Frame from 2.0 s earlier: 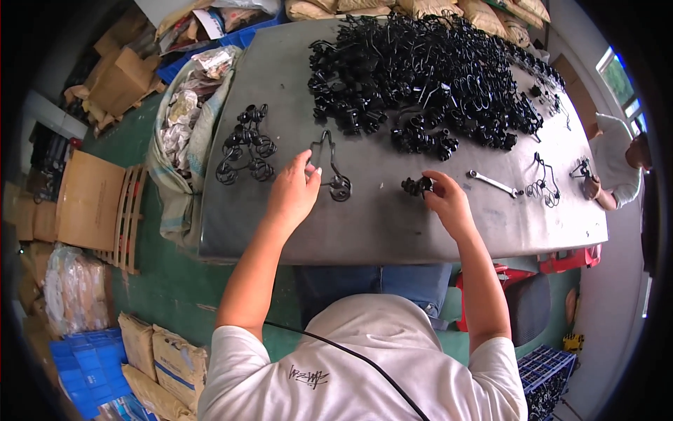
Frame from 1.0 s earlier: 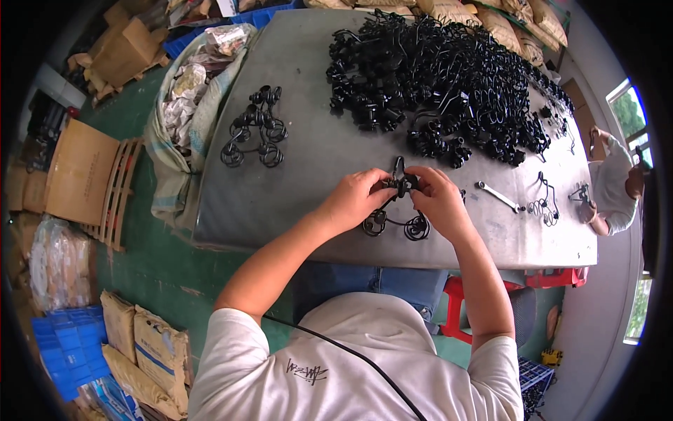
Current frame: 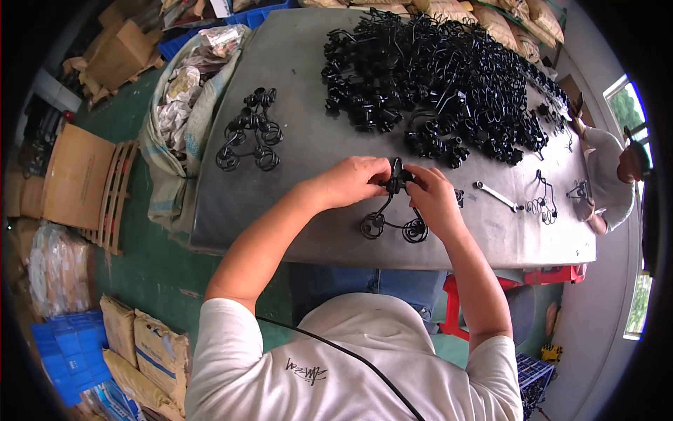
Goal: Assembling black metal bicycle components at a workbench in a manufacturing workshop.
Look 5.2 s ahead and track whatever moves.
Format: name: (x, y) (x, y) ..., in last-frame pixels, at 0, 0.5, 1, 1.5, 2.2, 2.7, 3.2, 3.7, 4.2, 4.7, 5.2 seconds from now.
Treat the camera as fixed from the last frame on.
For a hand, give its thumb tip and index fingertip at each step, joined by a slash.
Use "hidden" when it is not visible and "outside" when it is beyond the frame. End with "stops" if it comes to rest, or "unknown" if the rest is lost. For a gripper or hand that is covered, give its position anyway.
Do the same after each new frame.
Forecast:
small black clamp plate: (457, 197) (457, 197) (457, 197) (457, 197) (418, 188) (411, 185) hidden hidden hidden hidden hidden
round black clamp washer: hidden hidden (463, 200) (463, 200) (463, 200) (463, 200) (463, 200) (463, 200) (452, 198) (432, 211) (403, 192)
left hand: (385, 192)/(384, 179) (391, 199)/(390, 173) (393, 198)/(398, 170) (392, 198)/(395, 170) (390, 200)/(397, 171) (392, 202)/(401, 175) (388, 199)/(379, 167) (389, 189)/(372, 187) (375, 184)/(367, 192) (380, 188)/(369, 194) (383, 189)/(373, 196)
right hand: (410, 186)/(406, 169) (407, 187)/(407, 168) (465, 199)/(468, 184) (449, 197)/(454, 190) (419, 186)/(417, 183) (406, 185)/(409, 184) (407, 184)/(402, 172) (404, 182)/(403, 169) (448, 208)/(447, 202) (428, 216)/(431, 199) (403, 201)/(407, 182)

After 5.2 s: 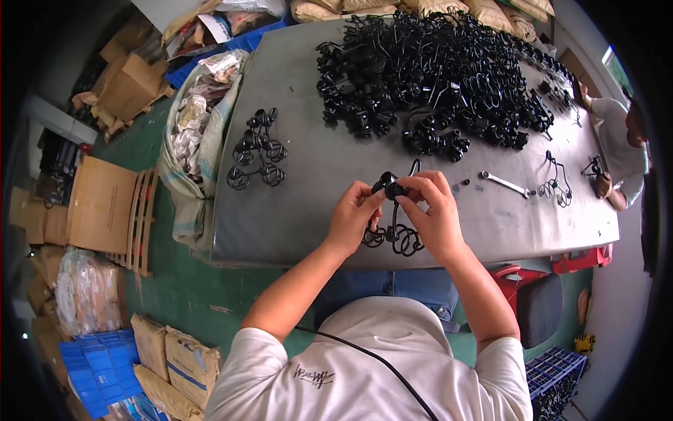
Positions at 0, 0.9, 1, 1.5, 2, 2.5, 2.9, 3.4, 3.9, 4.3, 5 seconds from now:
silver wrench: (506, 183) (506, 183) (506, 183) (506, 183) (506, 183) (506, 183) (506, 183) (506, 183) (506, 183) (479, 185) (432, 218)
small black nut: (466, 182) (466, 183) (455, 183) (410, 192) (413, 195) (414, 196) (411, 196) hidden hidden hidden hidden
left hand: (382, 191)/(375, 199) (375, 187)/(368, 196) (378, 186)/(371, 196) (386, 192)/(376, 199) (391, 196)/(378, 202) (389, 196)/(377, 202) (389, 197)/(377, 202) (387, 198)/(371, 201) (382, 195)/(364, 196) (376, 190)/(373, 160) (379, 194)/(385, 170)
right hand: (401, 200)/(401, 181) (463, 187)/(466, 176) (454, 188)/(455, 178) (413, 200)/(414, 188) (412, 198)/(421, 198) (419, 196)/(423, 212) (413, 199)/(420, 202) (407, 193)/(417, 198) (465, 182)/(468, 174) (478, 188)/(479, 179) (418, 213)/(418, 204)

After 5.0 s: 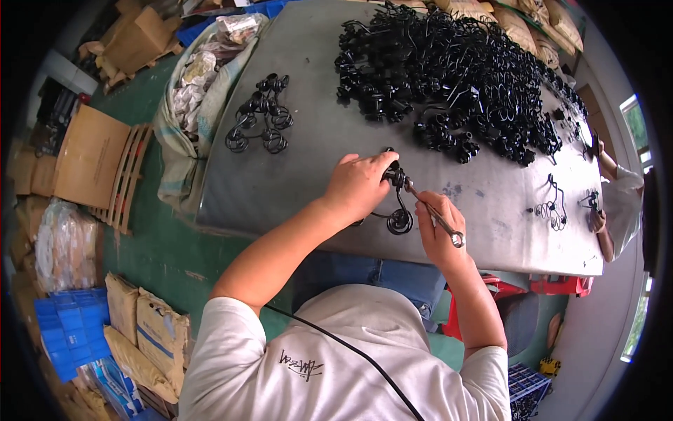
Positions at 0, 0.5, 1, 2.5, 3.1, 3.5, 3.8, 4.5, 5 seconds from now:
black wire saddle frame with coil springs: (387, 198) (389, 198) (387, 198) (251, 152) (259, 129) (275, 99) (263, 108) stops
black wire saddle frame with coil springs: (551, 205) (551, 205) (551, 205) (551, 205) (551, 205) (547, 209) (526, 197) (391, 187) (349, 164)
black saddle clamp with bolt: (395, 175) (397, 175) (396, 176) (246, 128) (259, 109) (276, 83) hidden hidden hidden
silver wrench: (434, 214) (440, 160) (426, 216) (462, 185) (462, 191) (462, 191) (462, 191) (495, 190) (506, 195)
left hand: (382, 180)/(392, 157) (386, 180)/(397, 159) (384, 180)/(393, 158) (244, 138)/(241, 117) (272, 126)/(239, 102) (301, 91)/(267, 68) (344, 127)/(324, 87) (384, 190)/(374, 153) (335, 159)/(330, 135)
right hand: (420, 206)/(422, 197) (437, 157)/(431, 163) (417, 205)/(419, 198) (466, 194)/(472, 199) (481, 207)/(493, 193) (569, 220)/(573, 222) (536, 202)/(537, 194) (497, 197)/(497, 189) (455, 161)/(464, 152)

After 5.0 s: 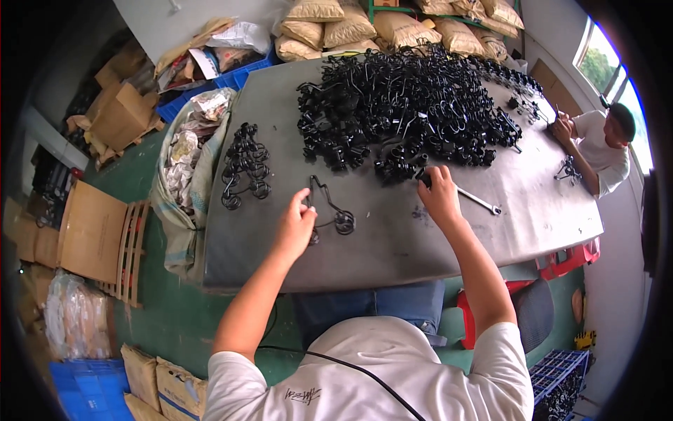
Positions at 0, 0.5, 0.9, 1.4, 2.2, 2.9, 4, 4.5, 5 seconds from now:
black wire saddle frame with coil springs: (326, 212) (304, 203) (304, 203) (304, 203) (304, 203) (304, 203) (369, 226) stops
black saddle clamp with bolt: (425, 177) (398, 217) (395, 218) (400, 217) (402, 215) (397, 216) (384, 203) (366, 205) (363, 207)
small black nut: hidden hidden hidden (413, 217) (419, 214) hidden (445, 198) stops
left hand: (313, 210)/(305, 191) (392, 228)/(396, 196) (390, 225)/(396, 203) (393, 223)/(400, 203) (395, 221)/(401, 200) (393, 224)/(394, 199) (359, 226)/(354, 205) (357, 214)/(353, 203) (359, 219)/(350, 205)
right hand: (420, 184)/(427, 172) (408, 209)/(406, 216) (408, 220)/(413, 218) (418, 223)/(417, 215) (419, 220)/(418, 214) (435, 219)/(433, 205) (396, 211)/(393, 191) (379, 213)/(371, 194) (378, 215)/(369, 195)

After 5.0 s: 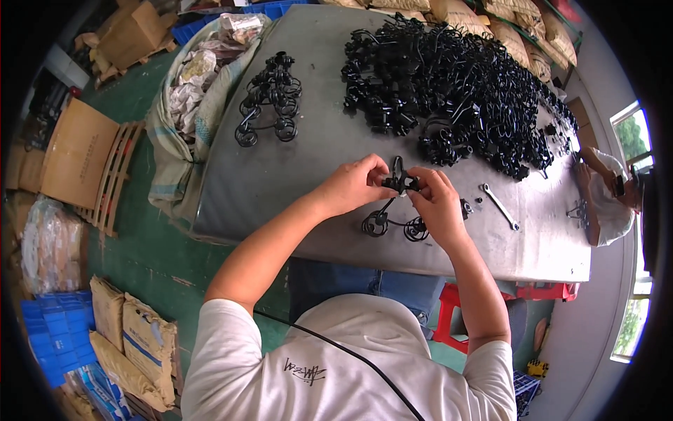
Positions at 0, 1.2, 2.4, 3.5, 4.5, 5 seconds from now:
black wire saddle frame with coil springs: (396, 204) (394, 206) (392, 205) (394, 206) (399, 195) (388, 192)
black saddle clamp with bolt: (400, 182) (394, 176) (394, 176) (396, 179) (394, 174) (385, 168)
small black clamp plate: (465, 207) (465, 207) (455, 192) (411, 181) hidden hidden
left hand: (392, 194)/(384, 175) (393, 198)/(395, 171) (391, 197)/(395, 168) (391, 197)/(401, 169) (395, 182)/(382, 173) (378, 174)/(369, 171)
right hand: (412, 195)/(410, 172) (413, 180)/(412, 168) (458, 188)/(451, 187) (403, 182)/(410, 179) (410, 172)/(419, 161) (453, 212)/(460, 206)

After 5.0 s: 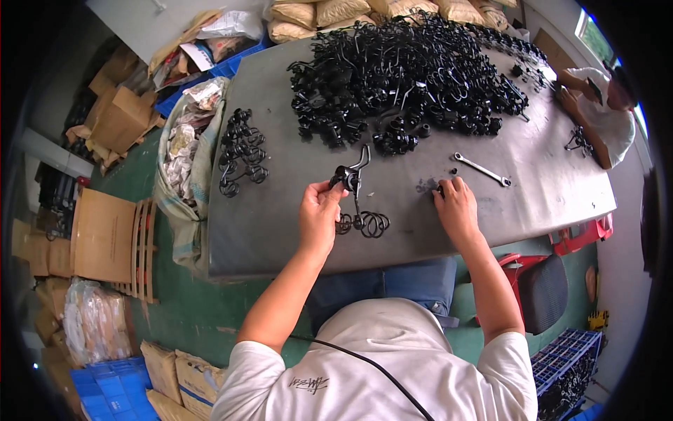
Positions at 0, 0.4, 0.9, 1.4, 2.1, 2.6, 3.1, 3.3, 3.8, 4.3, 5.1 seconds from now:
black wire saddle frame with coil springs: (359, 197) (361, 199) (363, 202) (363, 207) (367, 206) (372, 206) (375, 209) (378, 209) (372, 208) (364, 207) (359, 211)
black saddle clamp with bolt: (346, 177) (349, 177) (350, 179) (352, 181) (356, 180) (362, 183) (366, 187) (369, 187) (363, 192) (361, 193) (367, 188)
silver wrench: (482, 169) (482, 169) (482, 169) (482, 169) (482, 169) (482, 169) (482, 169) (482, 169) (482, 169) (482, 169) (433, 186)
round black clamp washer: (440, 191) (421, 194) (355, 183) (357, 186) (361, 184) hidden hidden hidden hidden hidden hidden
small black nut: (453, 171) (453, 171) (453, 171) (453, 171) (419, 175) (376, 186) (380, 190) (383, 190) hidden hidden hidden
left hand: (339, 185)/(334, 184) (342, 185)/(338, 184) (345, 185)/(340, 185) (345, 188)/(342, 186) (348, 187)/(344, 186) (357, 189)/(348, 186) (359, 192)/(349, 188) (361, 192)/(352, 188) (361, 199)/(348, 193) (357, 205)/(341, 193) (356, 193)/(359, 177)
right hand: (436, 193)/(442, 184) (425, 200)/(424, 190) (365, 193)/(365, 177) (366, 197)/(367, 174) (421, 183)/(419, 173) (382, 197)/(381, 186) (384, 191)/(392, 200) (390, 186)/(395, 193) (383, 193)/(390, 207) (386, 181)/(387, 208) (424, 190)/(426, 186)

